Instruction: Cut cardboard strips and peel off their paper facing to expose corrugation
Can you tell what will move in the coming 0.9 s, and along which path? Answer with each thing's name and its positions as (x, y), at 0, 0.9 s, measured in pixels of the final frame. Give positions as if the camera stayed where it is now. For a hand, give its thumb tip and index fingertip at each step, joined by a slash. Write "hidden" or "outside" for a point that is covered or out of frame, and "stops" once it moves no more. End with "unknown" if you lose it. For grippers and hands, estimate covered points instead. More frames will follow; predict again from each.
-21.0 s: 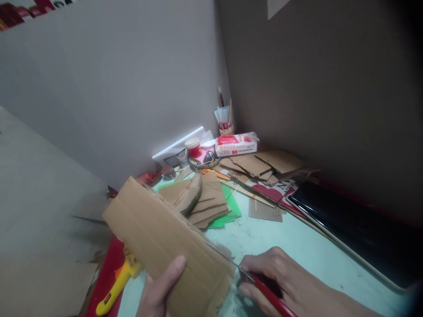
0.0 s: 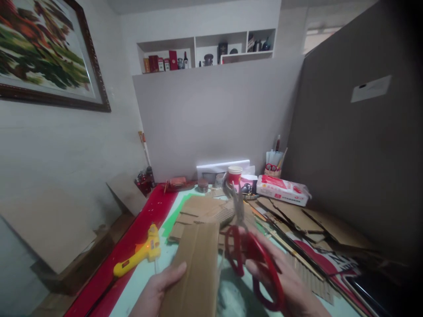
rectangular brown cardboard piece: (195, 273) (190, 238)
red-handled scissors: (245, 240) (254, 237)
left hand: (190, 261)/(205, 268) (181, 253)/(189, 272)
right hand: (242, 258)/(233, 237) (240, 241)/(249, 231)

